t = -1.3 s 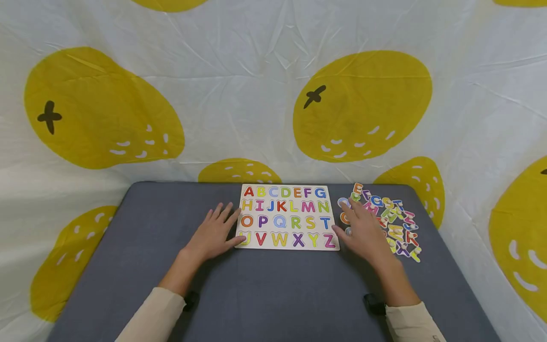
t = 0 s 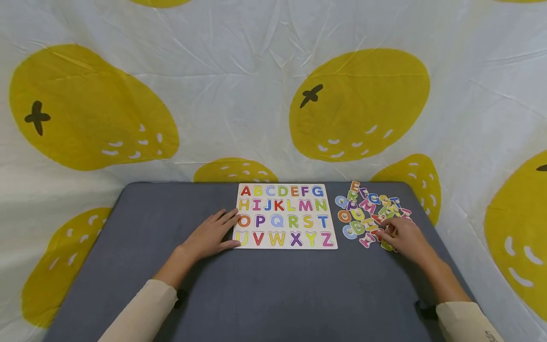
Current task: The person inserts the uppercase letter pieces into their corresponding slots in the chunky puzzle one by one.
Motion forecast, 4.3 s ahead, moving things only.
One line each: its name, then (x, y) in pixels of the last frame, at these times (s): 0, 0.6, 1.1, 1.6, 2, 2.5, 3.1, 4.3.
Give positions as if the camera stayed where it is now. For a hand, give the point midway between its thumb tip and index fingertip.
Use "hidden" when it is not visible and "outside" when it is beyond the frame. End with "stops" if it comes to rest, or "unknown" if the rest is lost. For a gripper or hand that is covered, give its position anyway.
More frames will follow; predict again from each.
red letter A piece: (378, 233) (378, 233) (378, 232) (363, 220) (330, 210) (289, 199) (253, 190) (245, 191)
right hand: (385, 232) (383, 236) (385, 236) (371, 222) (336, 210) (294, 200) (259, 191) (249, 190)

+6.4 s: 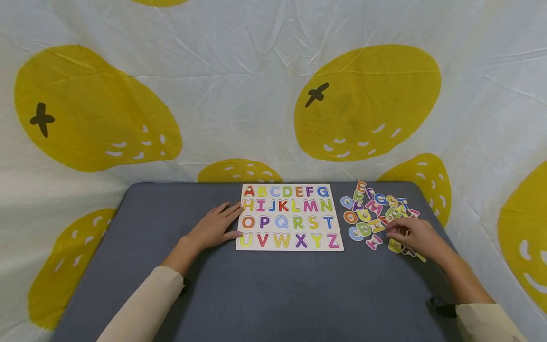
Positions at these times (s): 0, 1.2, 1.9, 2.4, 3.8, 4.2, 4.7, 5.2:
yellow letter B piece: (395, 245) (382, 233) (345, 215) (305, 202) (261, 191) stops
right hand: (394, 235) (390, 234) (350, 215) (310, 202) (265, 190) (265, 189) (285, 190) (321, 200)

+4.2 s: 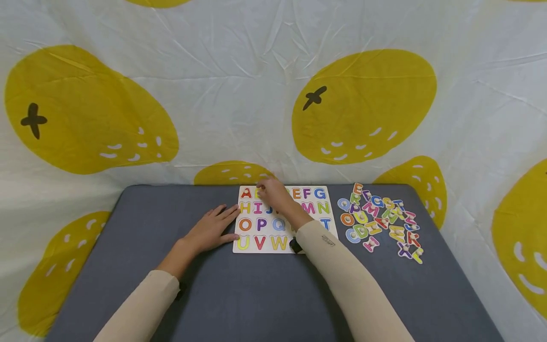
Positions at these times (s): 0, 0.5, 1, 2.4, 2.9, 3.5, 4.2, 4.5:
light blue letter C piece: (352, 236) (352, 236) (352, 236) (352, 235) (338, 224) (300, 206) (273, 194) (272, 193)
right hand: (262, 191) (282, 192) (318, 202) (359, 238) (345, 225) (305, 206) (279, 194) (277, 193)

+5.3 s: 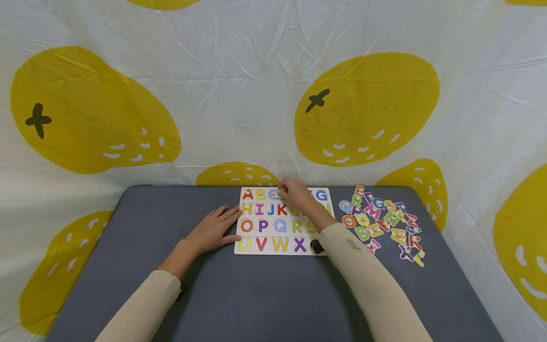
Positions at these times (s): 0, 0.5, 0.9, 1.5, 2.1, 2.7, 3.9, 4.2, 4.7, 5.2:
green letter D piece: (362, 234) (362, 234) (362, 234) (362, 234) (361, 233) (354, 227) (292, 196) (287, 195) stops
right hand: (283, 192) (311, 191) (338, 198) (362, 220) (368, 234) (362, 228) (299, 196) (292, 195) (290, 195) (300, 196)

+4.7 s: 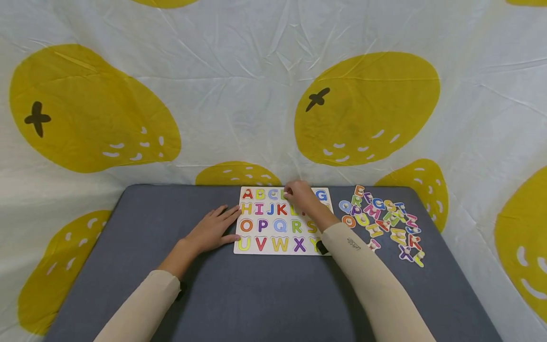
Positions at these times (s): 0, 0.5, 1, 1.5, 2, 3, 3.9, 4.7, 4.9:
orange letter E piece: (359, 191) (359, 191) (359, 191) (359, 191) (360, 190) (352, 188) (300, 194) stops
right hand: (289, 195) (300, 196) (330, 201) (362, 201) (368, 193) (358, 189) (308, 194) stops

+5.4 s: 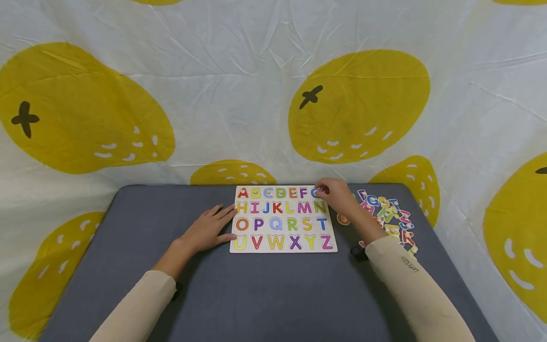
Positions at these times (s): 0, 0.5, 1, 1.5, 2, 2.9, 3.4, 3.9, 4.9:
purple letter F piece: (362, 195) (362, 195) (362, 195) (362, 195) (362, 194) (329, 190) (306, 192) stops
right hand: (322, 192) (352, 198) (381, 202) (375, 195) (369, 194) (336, 191) (315, 192) (309, 193) (354, 193)

